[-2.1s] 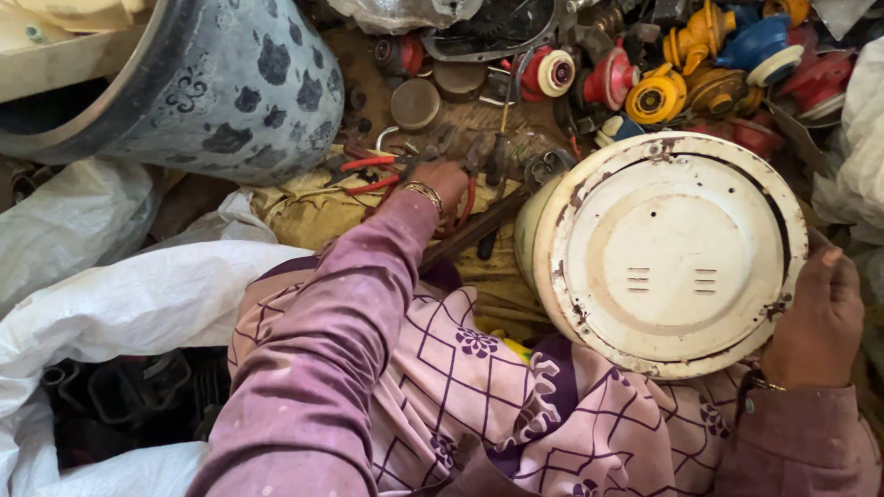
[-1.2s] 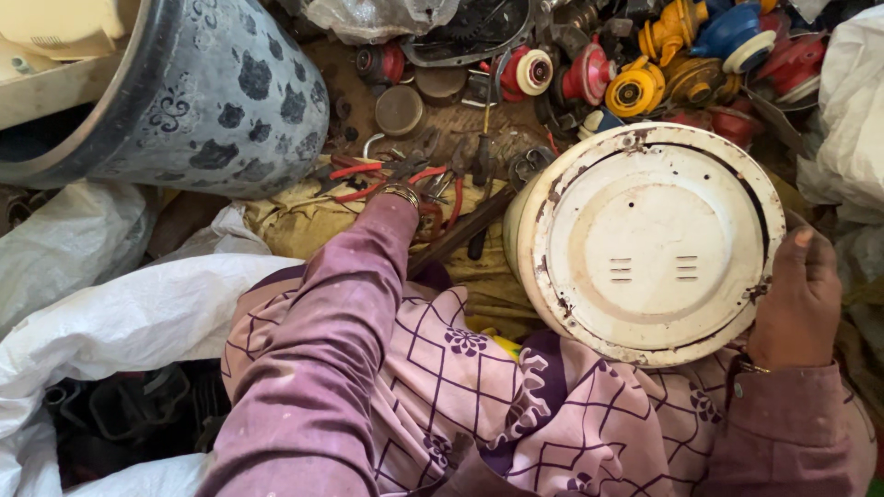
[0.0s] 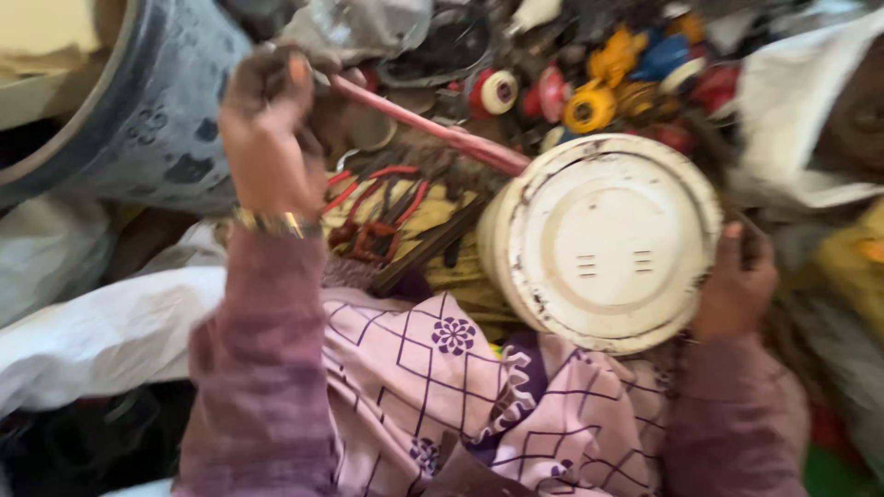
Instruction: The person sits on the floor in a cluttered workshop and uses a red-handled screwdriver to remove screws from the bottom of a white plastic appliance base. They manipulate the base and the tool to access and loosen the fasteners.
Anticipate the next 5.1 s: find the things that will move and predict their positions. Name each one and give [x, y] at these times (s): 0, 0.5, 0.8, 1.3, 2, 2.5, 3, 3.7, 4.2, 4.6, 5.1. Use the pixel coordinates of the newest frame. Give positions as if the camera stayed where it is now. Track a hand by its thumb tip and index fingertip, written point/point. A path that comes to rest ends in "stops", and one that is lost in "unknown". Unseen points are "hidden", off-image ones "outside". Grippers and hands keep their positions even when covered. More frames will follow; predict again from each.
round white appliance base: [605, 243] [593, 244] [575, 237] [570, 221] [567, 223] [566, 221] [575, 228] [559, 238] [558, 233] stops
long red-handled screwdriver: [428, 127] [627, 319] [718, 400] [765, 384] [767, 368] [770, 335] [699, 329] [659, 302] [722, 312] [721, 319] [682, 341]
left hand: [302, 67]/[302, 52] [550, 214]/[552, 216] [557, 262]/[564, 253] [554, 259]/[558, 265] [560, 262]/[566, 265] [561, 261]/[565, 270] [555, 254]/[561, 265] [602, 297]/[620, 298] [606, 301]/[627, 299] [610, 300]/[631, 300] [597, 309]/[620, 318]
right hand: [736, 221]/[733, 211] [675, 388]/[665, 338] [764, 474]/[756, 406] [863, 450]/[836, 392] [856, 417]/[838, 368] [851, 378]/[819, 333] [801, 381]/[722, 329] [648, 339]/[644, 271] [773, 333]/[778, 286] [756, 324]/[768, 302] [703, 387]/[697, 331]

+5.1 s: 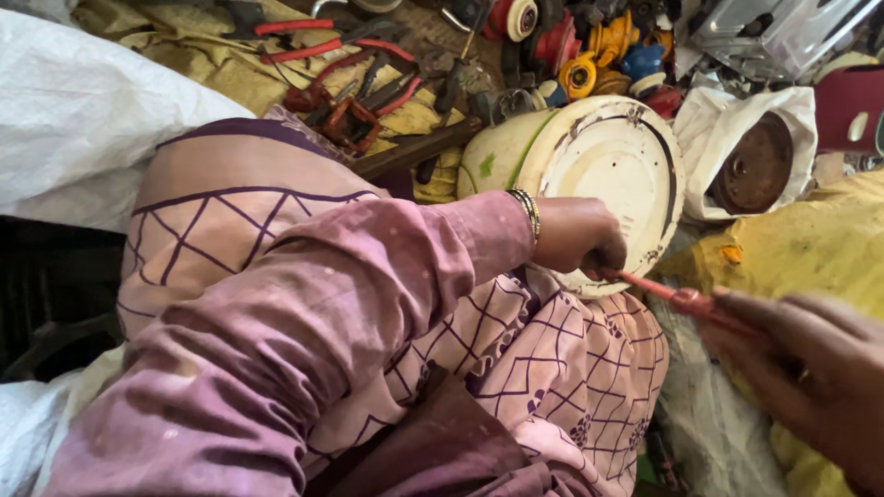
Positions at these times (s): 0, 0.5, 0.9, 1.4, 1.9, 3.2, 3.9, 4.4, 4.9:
long red-handled screwdriver: [684, 300] [690, 295] [674, 283] [682, 281] [693, 294] [684, 301] stops
left hand: [590, 267]/[609, 278] [534, 219]/[565, 219] [528, 219]/[553, 217] [527, 223]/[563, 217] [522, 223]/[551, 217] [524, 229]/[563, 219] [539, 219]/[555, 224] stops
right hand: [717, 331]/[725, 291] [723, 322]/[718, 288] [743, 317]/[704, 289] [742, 308]/[738, 293] [751, 319]/[750, 294] [745, 326]/[742, 309] [722, 334]/[729, 312] [719, 323]/[710, 277] [753, 327]/[730, 312]

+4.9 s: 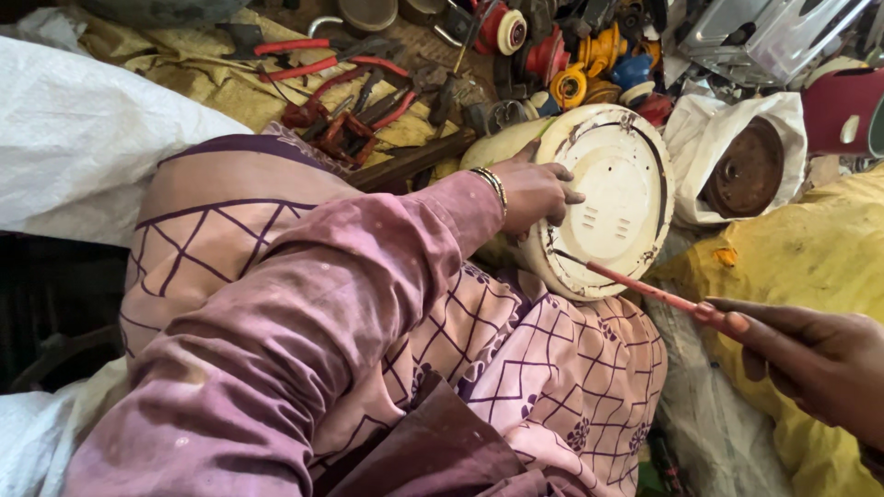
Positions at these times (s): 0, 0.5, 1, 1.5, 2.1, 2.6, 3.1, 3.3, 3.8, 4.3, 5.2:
round white appliance base: [584, 200] [588, 200] [593, 199] [583, 199] [586, 202] [587, 201] [584, 203] [581, 209] [585, 207] [583, 207] [616, 193]
long red-handled screwdriver: [670, 300] [670, 302] [671, 293] [667, 273] [664, 281] [675, 285] [658, 269] [670, 284] [665, 292] [662, 281] [747, 329]
left hand: [525, 229]/[553, 227] [526, 231]/[554, 228] [534, 225]/[556, 232] [523, 224]/[555, 226] [524, 227]/[553, 227] [525, 227]/[553, 228] [526, 227]/[552, 227] [528, 229]/[550, 228] [534, 234]/[556, 225] [539, 228]/[552, 224] [574, 213]/[583, 190]
right hand: [742, 324]/[720, 311] [730, 332]/[717, 309] [716, 321]/[702, 289] [721, 293]/[695, 253] [708, 313]/[693, 282] [713, 317]/[710, 283] [720, 309]/[674, 268] [713, 309]/[706, 267] [711, 328]/[682, 285] [721, 312]/[667, 276] [781, 361]/[770, 337]

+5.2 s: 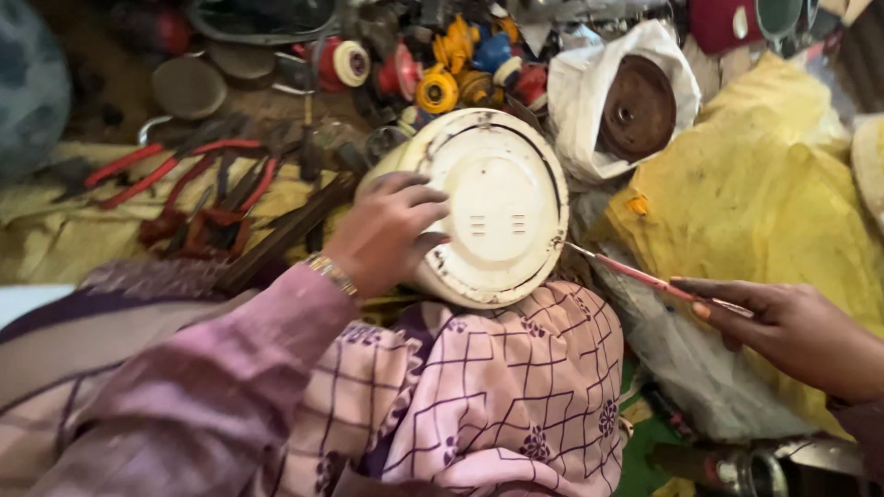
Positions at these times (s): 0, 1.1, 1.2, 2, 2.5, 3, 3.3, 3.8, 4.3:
round white appliance base: [477, 207] [474, 198] [475, 197] [475, 195] [475, 196] [470, 180] [461, 185] [462, 200] [458, 205]
long red-handled screwdriver: [663, 286] [645, 279] [646, 280] [649, 280] [662, 271] [653, 248] [644, 231] [655, 251] [636, 239]
left hand: [443, 242]/[444, 215] [407, 206]/[384, 162] [407, 206]/[385, 162] [409, 211]/[385, 166] [410, 214]/[386, 168] [430, 218]/[404, 152] [427, 224]/[400, 154] [422, 229]/[401, 161] [421, 231]/[399, 161]
right hand: [699, 311]/[687, 286] [682, 301]/[666, 281] [684, 302]/[668, 281] [690, 308]/[669, 281] [700, 277]/[679, 253] [694, 264]/[662, 246] [702, 255]/[647, 231] [688, 264]/[694, 253] [678, 260]/[652, 228]

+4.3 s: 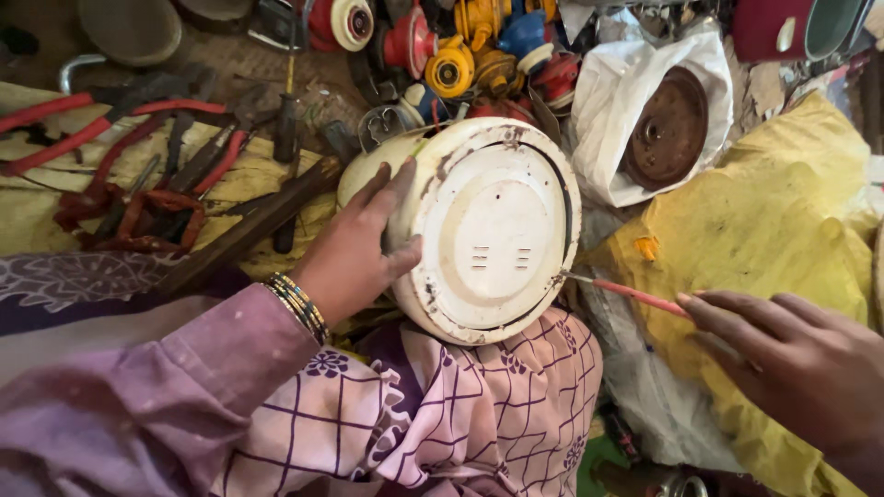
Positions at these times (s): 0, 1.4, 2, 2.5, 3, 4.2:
long red-handled screwdriver: [666, 305] [650, 189] [649, 180] [645, 163] [650, 140] [649, 157]
right hand: [709, 342]/[688, 299] [692, 224]/[696, 177] [697, 200]/[687, 167] [691, 186]/[669, 160] [695, 168]/[692, 123] [709, 172]/[689, 141]

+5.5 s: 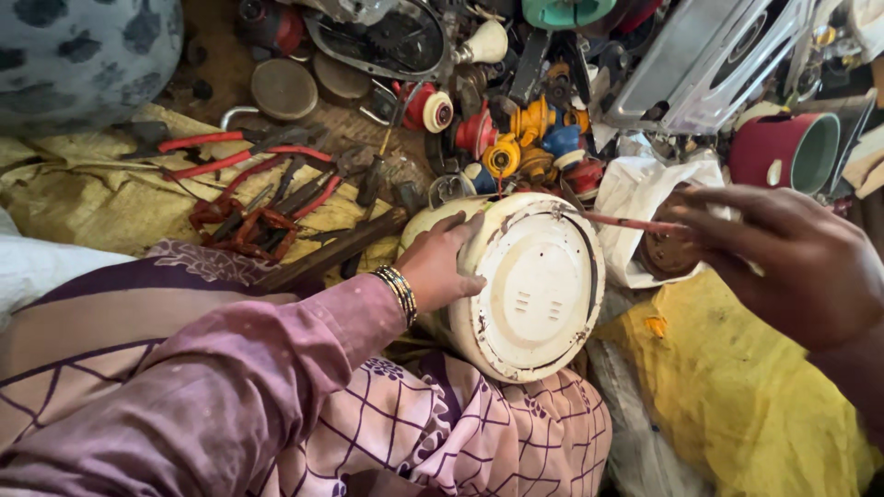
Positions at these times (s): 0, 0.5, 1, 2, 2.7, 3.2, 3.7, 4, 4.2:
long red-handled screwdriver: [666, 228] [673, 220] [690, 223] [674, 228] stops
right hand: [699, 244]/[688, 218] [724, 222]/[719, 226] [754, 226]/[739, 239] [729, 234]/[729, 230] [733, 238]/[729, 232] [730, 244]/[726, 234] [727, 235]/[721, 212] [736, 222]/[725, 203] [727, 231]/[727, 217]

